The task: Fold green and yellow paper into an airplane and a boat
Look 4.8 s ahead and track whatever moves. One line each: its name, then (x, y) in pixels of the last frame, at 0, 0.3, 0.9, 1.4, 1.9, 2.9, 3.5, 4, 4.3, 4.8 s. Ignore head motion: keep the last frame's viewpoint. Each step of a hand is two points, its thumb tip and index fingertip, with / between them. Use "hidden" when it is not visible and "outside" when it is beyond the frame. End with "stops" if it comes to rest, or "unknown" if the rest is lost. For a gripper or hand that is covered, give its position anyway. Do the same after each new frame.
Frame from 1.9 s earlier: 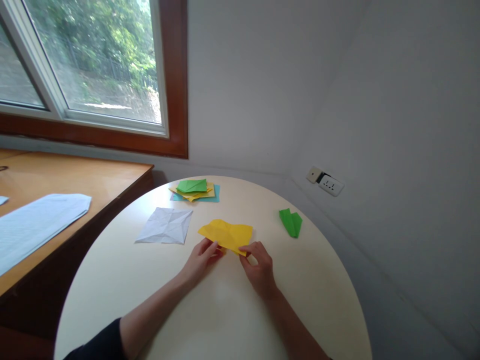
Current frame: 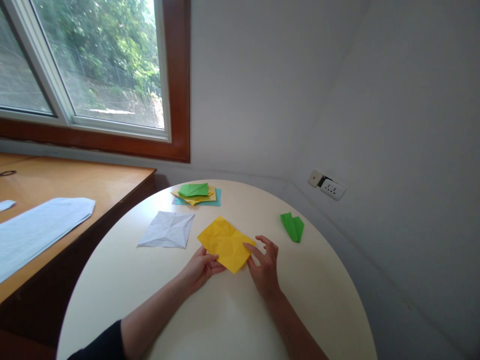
yellow origami paper sheet: (227, 244) (224, 246) (216, 252) (216, 252) (222, 261) (225, 263) (229, 262) stops
left hand: (221, 257)/(221, 240) (220, 254)/(220, 240) (212, 243)/(221, 237) (212, 242)/(218, 239) (218, 246)/(227, 245) (223, 249)/(229, 247) (220, 247)/(228, 248) (220, 246)/(227, 249) (219, 245)/(226, 249) (222, 248)/(217, 236)
right hand: (251, 251)/(243, 244) (251, 252)/(242, 246) (239, 264)/(228, 263) (246, 259)/(232, 258) (241, 254)/(235, 251) (238, 256)/(240, 240) (241, 254)/(238, 247) stops

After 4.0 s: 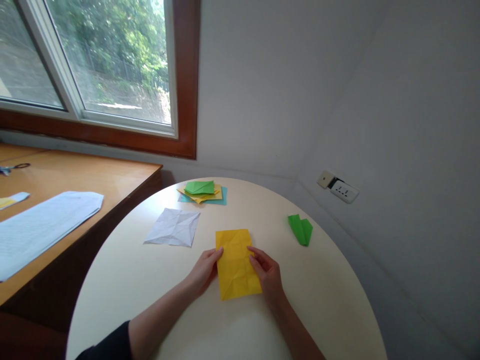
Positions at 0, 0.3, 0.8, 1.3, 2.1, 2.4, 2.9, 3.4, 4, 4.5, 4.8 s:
yellow origami paper sheet: (236, 264) (237, 264) (238, 263) (240, 256) (238, 255) (238, 253) (237, 252) (237, 254) (236, 254) (238, 256) (240, 257)
left hand: (227, 248)/(234, 250) (226, 247)/(233, 250) (230, 250)/(224, 236) (224, 254)/(228, 242) (226, 268)/(235, 264) (229, 263)/(234, 267) (228, 260)/(233, 265) (222, 265)/(235, 255) (222, 275)/(238, 264) (219, 275)/(232, 261) (226, 276)/(238, 264)
right hand: (249, 256)/(246, 248) (249, 256)/(246, 248) (249, 255)/(246, 246) (252, 249)/(246, 248) (254, 255)/(245, 248) (255, 253)/(247, 250) (241, 264)/(244, 269) (243, 258)/(242, 265) (244, 259)/(244, 260) (244, 261)/(240, 264) (243, 263)/(241, 267)

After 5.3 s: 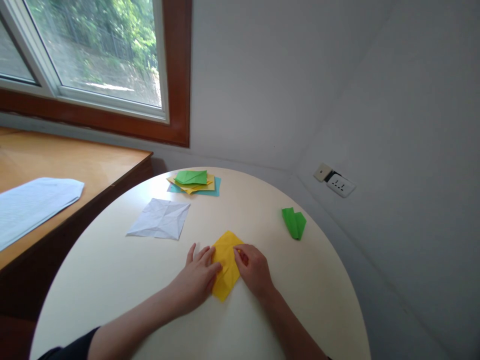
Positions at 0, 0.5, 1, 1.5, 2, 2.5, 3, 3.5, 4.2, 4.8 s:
yellow origami paper sheet: (226, 264) (225, 265) (226, 267) (226, 269) (226, 271) (229, 271) (228, 270) (232, 258) (225, 249) (221, 252)
left hand: (212, 275)/(220, 272) (207, 274)/(217, 271) (207, 273)/(217, 271) (209, 276)/(218, 279) (212, 271)/(221, 271) (211, 270)/(225, 264) (211, 269)/(223, 251) (212, 264)/(219, 243) (204, 251)/(211, 250) (203, 263)/(216, 251)
right hand: (237, 251)/(232, 252) (236, 255)/(235, 236) (237, 254)/(232, 238) (234, 261)/(230, 242) (234, 260)/(232, 238) (240, 247)/(241, 234) (236, 255)/(238, 235) (244, 246)/(247, 233) (237, 258)/(237, 256) (233, 269)/(224, 270)

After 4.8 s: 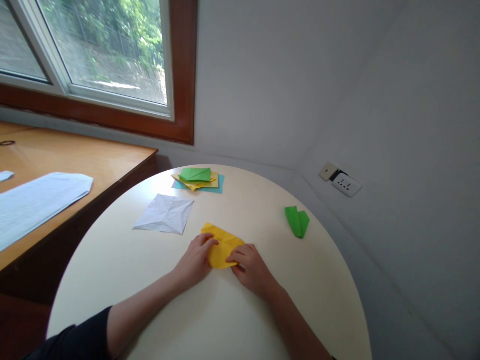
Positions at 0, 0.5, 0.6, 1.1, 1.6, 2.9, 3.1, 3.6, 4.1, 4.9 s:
right hand: (236, 263)/(226, 264) (233, 256)/(226, 245) (234, 255)/(228, 242) (235, 252)/(231, 244) (235, 253)/(230, 246) (235, 252)/(229, 245) (236, 252)/(230, 246) (239, 250)/(233, 242) (240, 249)/(234, 240) (238, 251)/(232, 249)

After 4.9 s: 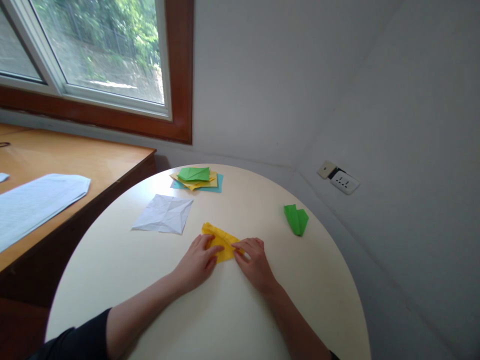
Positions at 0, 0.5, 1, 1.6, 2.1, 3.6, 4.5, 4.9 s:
yellow origami paper sheet: (224, 243) (223, 242) (224, 241) (223, 242) (221, 244) (219, 249) (219, 253) (222, 248)
left hand: (212, 257)/(223, 250) (212, 256)/(222, 253) (209, 255)/(221, 249) (210, 255)/(219, 247) (198, 242)/(210, 239) (194, 244)/(206, 234) (198, 246)/(202, 244) (202, 244)/(205, 238)

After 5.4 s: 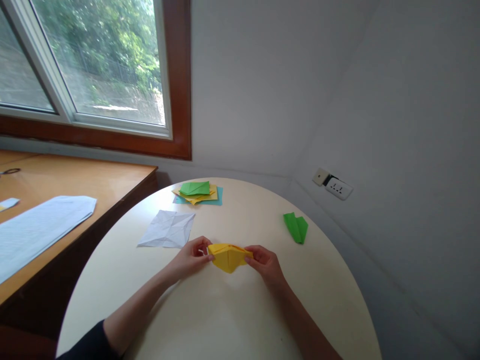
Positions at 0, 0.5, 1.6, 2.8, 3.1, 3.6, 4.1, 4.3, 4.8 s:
left hand: (216, 256)/(213, 252) (218, 249)/(219, 246) (211, 246)/(217, 241) (210, 247)/(209, 241) (210, 247)/(207, 245) (209, 248)/(211, 251) (210, 251)/(214, 251) (212, 252)/(216, 252) (207, 259)/(220, 250)
right hand: (244, 257)/(244, 250) (247, 253)/(248, 249) (246, 251)/(247, 254) (245, 251)/(246, 253) (245, 251)/(246, 254) (246, 251)/(247, 253) (246, 250)/(247, 253) (247, 250)/(248, 253) (251, 250)/(251, 248)

